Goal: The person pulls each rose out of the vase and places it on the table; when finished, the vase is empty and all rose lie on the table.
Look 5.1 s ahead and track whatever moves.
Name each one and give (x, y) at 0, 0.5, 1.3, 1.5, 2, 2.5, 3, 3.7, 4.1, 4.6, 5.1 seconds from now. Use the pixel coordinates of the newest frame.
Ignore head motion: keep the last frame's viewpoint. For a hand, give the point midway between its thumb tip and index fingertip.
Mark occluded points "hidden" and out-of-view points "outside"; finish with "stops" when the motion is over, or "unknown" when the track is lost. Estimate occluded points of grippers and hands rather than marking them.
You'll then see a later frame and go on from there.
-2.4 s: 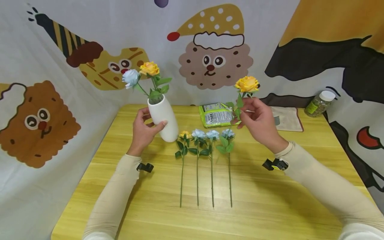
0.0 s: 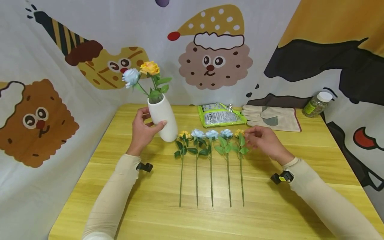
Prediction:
light blue rose: (142, 88) (142, 88) (142, 88) (142, 88) (142, 88) (140, 90) (142, 90) (154, 83) (158, 81) (161, 79) (162, 79)
right hand: (246, 134) (230, 123) (187, 106) (176, 101) (145, 90) (141, 91) (142, 93) (155, 81) (154, 70) (157, 68) (159, 67)

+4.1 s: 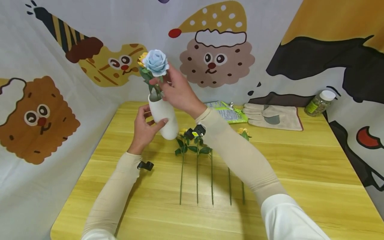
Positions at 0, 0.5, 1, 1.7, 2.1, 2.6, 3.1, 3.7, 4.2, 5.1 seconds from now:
light blue rose: (158, 79) (161, 77) (163, 76) (175, 65) (205, 59) (242, 71) (259, 97) (266, 130) (267, 142) (259, 155)
right hand: (154, 68) (158, 65) (160, 65) (175, 57) (211, 47) (252, 55) (260, 84) (266, 115) (267, 130) (258, 145)

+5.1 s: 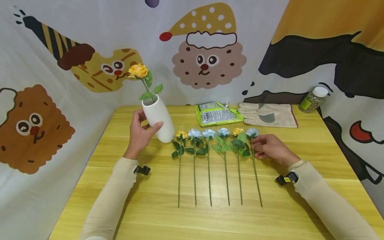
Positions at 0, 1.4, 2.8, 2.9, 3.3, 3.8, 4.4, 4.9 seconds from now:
light blue rose: (253, 155) (246, 149) stops
yellow rose: (147, 87) (147, 87) (147, 87) (145, 86) (144, 83) (145, 83) (164, 71) (197, 63)
right hand: (254, 144) (242, 117) (149, 87) (144, 85) (143, 85) (142, 80) (165, 60) (211, 46)

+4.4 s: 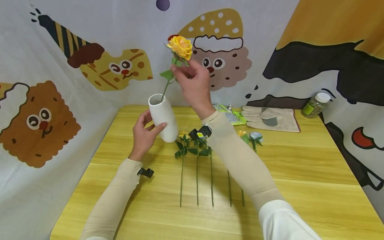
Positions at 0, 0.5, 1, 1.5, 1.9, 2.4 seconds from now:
yellow rose: (172, 72) (204, 65) (228, 84) (248, 109) (266, 131) (273, 149)
right hand: (174, 61) (219, 49) (237, 66) (251, 95) (267, 117) (273, 135)

